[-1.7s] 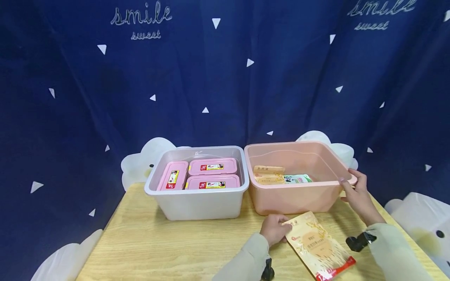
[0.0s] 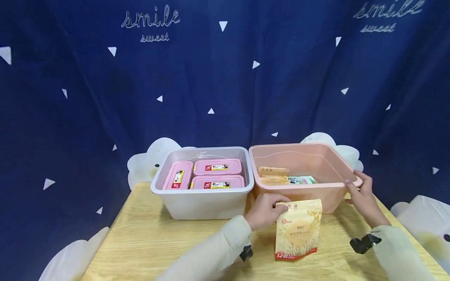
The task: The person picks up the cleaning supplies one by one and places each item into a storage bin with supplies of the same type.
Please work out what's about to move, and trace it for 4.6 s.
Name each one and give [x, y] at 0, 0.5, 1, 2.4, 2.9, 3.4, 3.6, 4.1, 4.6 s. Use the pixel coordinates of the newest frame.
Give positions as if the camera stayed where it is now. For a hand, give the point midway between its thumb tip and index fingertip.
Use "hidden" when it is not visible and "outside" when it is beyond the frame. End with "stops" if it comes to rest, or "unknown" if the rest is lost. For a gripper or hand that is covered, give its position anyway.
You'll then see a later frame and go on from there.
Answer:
yellow refill pouch with red bottom strip: [297, 229] [286, 214] [284, 201] [283, 156] [290, 164] [292, 169] [291, 170] [290, 170] [285, 181]
left hand: [291, 205] [283, 191] [279, 175] [278, 132] [286, 144] [285, 151] [284, 152] [279, 153] [272, 165]

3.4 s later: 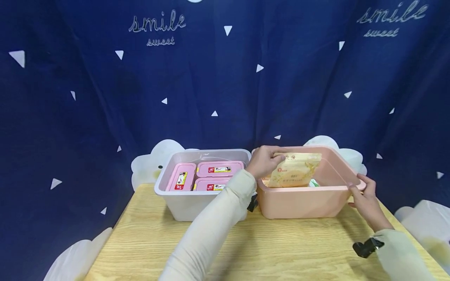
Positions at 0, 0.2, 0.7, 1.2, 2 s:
yellow refill pouch with red bottom strip: [295, 172] [295, 172] [293, 173] [288, 184] [288, 184]
left hand: [288, 154] [287, 154] [282, 156] [276, 167] [260, 223]

